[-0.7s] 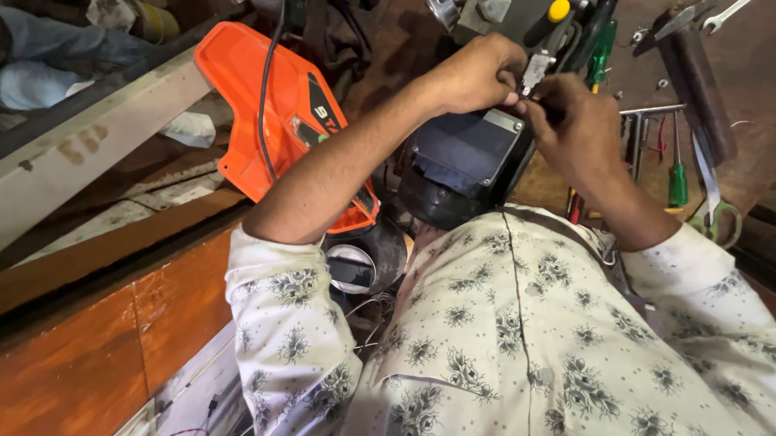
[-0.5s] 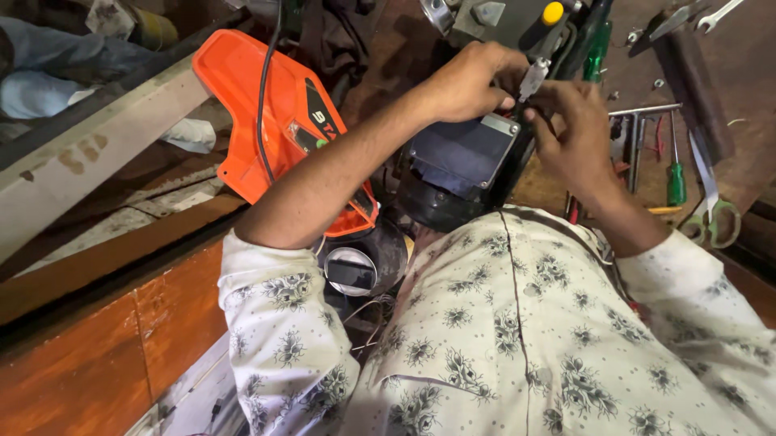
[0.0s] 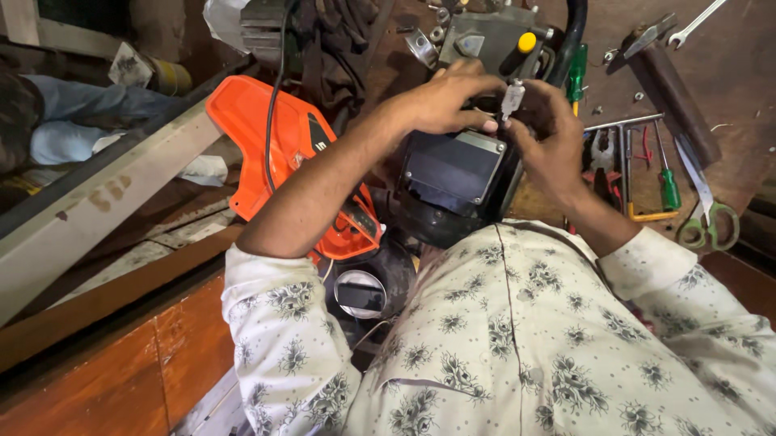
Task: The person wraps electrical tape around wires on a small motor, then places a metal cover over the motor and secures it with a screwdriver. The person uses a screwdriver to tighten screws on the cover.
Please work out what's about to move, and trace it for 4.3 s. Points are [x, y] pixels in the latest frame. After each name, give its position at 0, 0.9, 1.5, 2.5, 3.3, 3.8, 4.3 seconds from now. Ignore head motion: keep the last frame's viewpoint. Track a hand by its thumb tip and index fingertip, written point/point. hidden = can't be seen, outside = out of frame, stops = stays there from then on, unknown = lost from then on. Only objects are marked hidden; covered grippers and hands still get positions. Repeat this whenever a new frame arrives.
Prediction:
electrical tape roll: [485, 105] [480, 120] [525, 131] [488, 98] [467, 97] [500, 121] [510, 115]
wires with white connector: [513, 98] [518, 93] [513, 101] [507, 102] [492, 96] [498, 96] [497, 101]
left hand: [489, 130]/[502, 90] [520, 96]/[502, 113] [515, 102]/[507, 116] [484, 126]/[483, 60] [477, 121]/[461, 89] [507, 86]/[478, 101] [503, 88]/[497, 106]
right hand: [507, 122]/[522, 86] [467, 144]/[494, 123] [527, 144]/[540, 145] [506, 114]/[512, 95] [490, 122]/[507, 106] [493, 130]/[501, 109] [510, 123]/[520, 134]

